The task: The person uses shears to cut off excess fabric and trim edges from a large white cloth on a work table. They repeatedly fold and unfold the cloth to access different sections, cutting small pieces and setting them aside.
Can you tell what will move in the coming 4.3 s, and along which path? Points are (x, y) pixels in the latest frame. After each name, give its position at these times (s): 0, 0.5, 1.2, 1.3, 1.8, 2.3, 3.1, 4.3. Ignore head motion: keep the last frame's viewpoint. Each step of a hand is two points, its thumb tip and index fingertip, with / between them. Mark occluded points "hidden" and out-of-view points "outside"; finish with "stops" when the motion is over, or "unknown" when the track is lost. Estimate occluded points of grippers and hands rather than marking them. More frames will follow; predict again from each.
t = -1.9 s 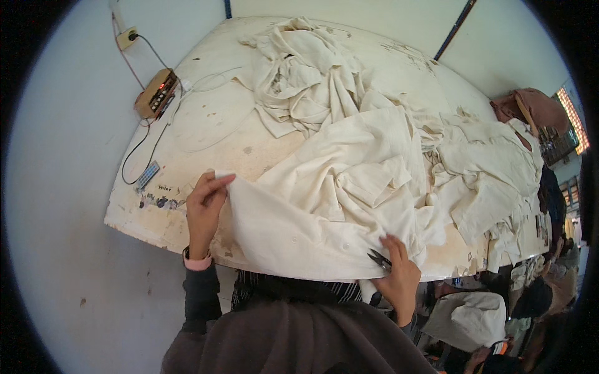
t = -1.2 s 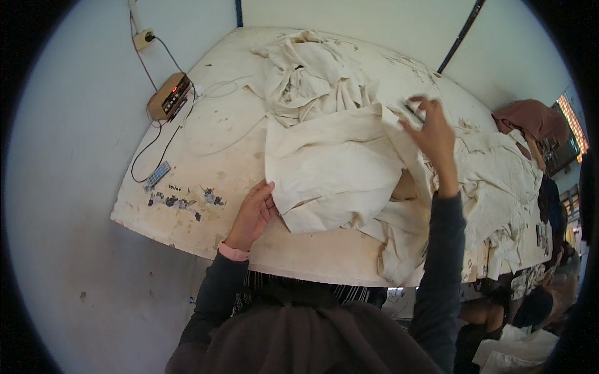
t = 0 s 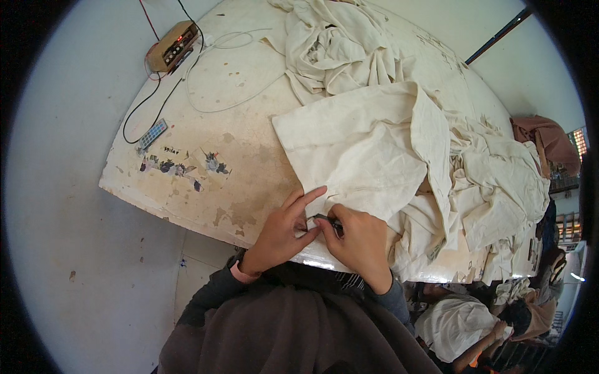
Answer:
white cloth garment: (384, 159) (382, 161) (382, 159) (382, 159) (381, 161) (382, 169) stops
small black thread snips: (330, 223) (344, 185) (321, 182) (322, 182) (321, 181) (321, 177) (318, 169) (402, 184)
left hand: (316, 232)/(323, 188) (285, 191)/(287, 175) (280, 151)/(278, 147) (271, 139)/(271, 136) (291, 157)/(290, 152) (267, 344)/(332, 335) outside (292, 197)/(291, 184)
right hand: (319, 221)/(333, 221) (325, 186)/(336, 181) (307, 184)/(321, 182) (307, 183)/(322, 182) (305, 182)/(320, 177) (307, 179)/(320, 174) (302, 175)/(314, 166) (396, 185)/(404, 179)

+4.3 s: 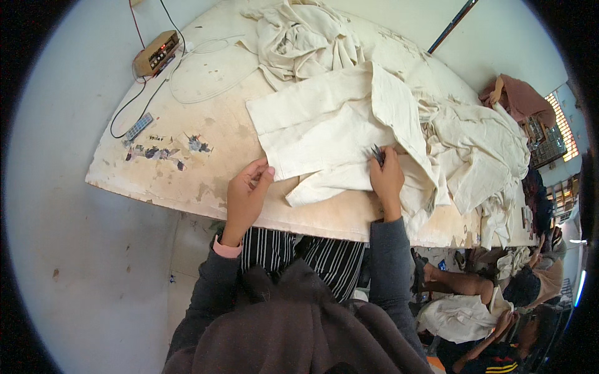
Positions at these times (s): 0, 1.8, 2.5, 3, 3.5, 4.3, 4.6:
small black thread snips: (378, 155) (312, 198) (295, 194) (293, 195) (295, 211) (281, 189) (282, 188)
left hand: (272, 169)/(269, 161) (271, 174)/(253, 164) (268, 169)/(250, 159) (268, 169)/(249, 159) (270, 170)/(253, 158) (270, 171)/(254, 158) (271, 172)/(261, 160)
right hand: (373, 156)/(380, 150) (301, 201)/(310, 192) (289, 196)/(294, 190) (286, 198)/(293, 189) (287, 217)/(279, 206) (294, 198)/(286, 180) (291, 195)/(287, 180)

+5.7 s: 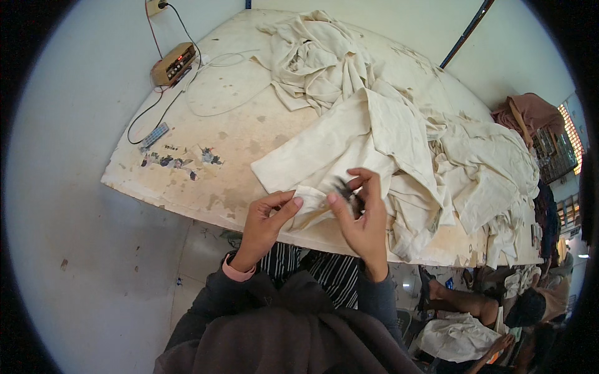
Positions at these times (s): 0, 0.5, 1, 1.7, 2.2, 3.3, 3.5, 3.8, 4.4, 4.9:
small black thread snips: (350, 195) (329, 229) (326, 227) (333, 200) (357, 192) (335, 213) (335, 211) (331, 210) (368, 200) (369, 231)
left hand: (299, 202)/(303, 195) (255, 188)/(260, 186) (293, 195)/(286, 178) (280, 188)/(272, 176) (294, 190)/(276, 164) (309, 207)/(281, 167) (310, 207)/(283, 167) (308, 206)/(283, 169) (310, 210)/(284, 161) (308, 217)/(292, 196)
right hand: (332, 193)/(347, 178) (325, 234)/(322, 213) (309, 234)/(320, 214) (321, 201)/(335, 195) (340, 190)/(351, 180) (327, 214)/(335, 205) (328, 215)/(334, 204) (326, 214)/(332, 204) (348, 196)/(355, 197) (337, 223)/(348, 198)

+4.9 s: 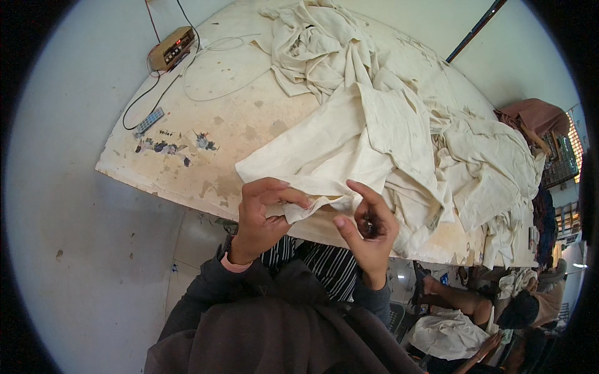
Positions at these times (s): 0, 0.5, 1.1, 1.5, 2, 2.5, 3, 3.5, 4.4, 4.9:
small black thread snips: (368, 225) (369, 260) (354, 265) (367, 243) (364, 244) (366, 244) (347, 233) (347, 248) (339, 221) (379, 207)
left hand: (305, 207)/(289, 186) (307, 206)/(291, 188) (292, 208)/(293, 194) (309, 239)/(349, 230) (328, 227)/(334, 213) (312, 227)/(312, 223) (320, 225)/(313, 223) (324, 222)/(314, 219) (317, 206)/(307, 186) (311, 204)/(307, 180)
right hand: (334, 215)/(348, 190) (334, 247)/(338, 246) (323, 251)/(329, 249) (353, 221)/(367, 215) (340, 218)/(358, 217) (343, 241)/(361, 230) (333, 234)/(343, 222) (321, 241)/(335, 233) (325, 217)/(338, 208) (359, 199)/(369, 195)

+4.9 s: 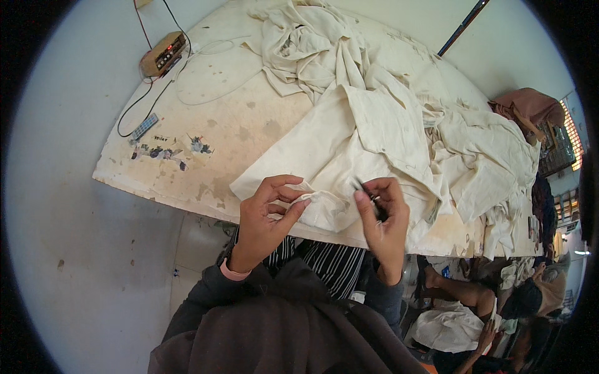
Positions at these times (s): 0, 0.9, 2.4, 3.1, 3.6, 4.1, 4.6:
white cloth garment: (351, 159) (313, 176) (322, 176) (318, 181) (321, 181) (321, 181) (325, 178)
small black thread snips: (373, 201) (467, 173) (346, 236) (360, 252) (336, 218) (343, 232) (310, 245)
left hand: (304, 201)/(299, 178) (140, 160)/(129, 144) (299, 194)/(283, 176) (299, 203)/(287, 189) (305, 206)/(292, 192) (302, 202)/(297, 190) (317, 194)/(314, 203)
right hand: (352, 195)/(362, 190) (447, 160)/(452, 155) (327, 235)/(338, 209) (330, 245)/(340, 233) (336, 224)/(347, 215) (329, 231)/(340, 211) (325, 243)/(318, 230)

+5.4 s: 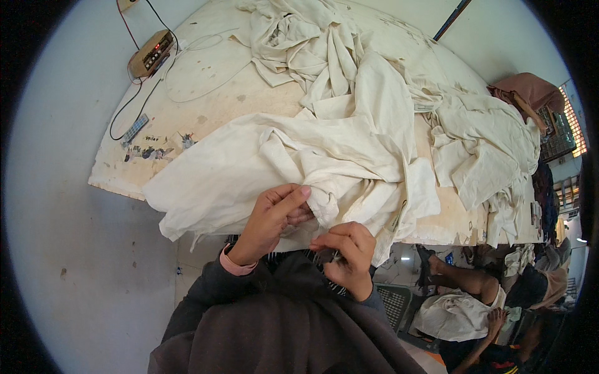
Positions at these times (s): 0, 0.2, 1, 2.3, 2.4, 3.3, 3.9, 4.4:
white cloth garment: (316, 170) (318, 171) (315, 171) (316, 175) (316, 176) (316, 171) (300, 149) (351, 149)
small black thread snips: (328, 254) (343, 240) (339, 236) (335, 236) (335, 236) (328, 247) (397, 174) hidden
left hand: (301, 188)/(310, 200) (300, 187)/(313, 193) (306, 190)/(317, 194) (312, 192)/(320, 199) (312, 193)/(320, 200) (311, 199)/(320, 201) (236, 71)/(226, 55) (171, 139)/(186, 124)
right hand: (319, 250)/(317, 233) (327, 241)/(340, 227) (330, 233)/(336, 222) (336, 240)/(344, 231) (336, 240)/(344, 231) (329, 242)/(327, 217) (383, 177)/(397, 168) (543, 149)/(534, 132)

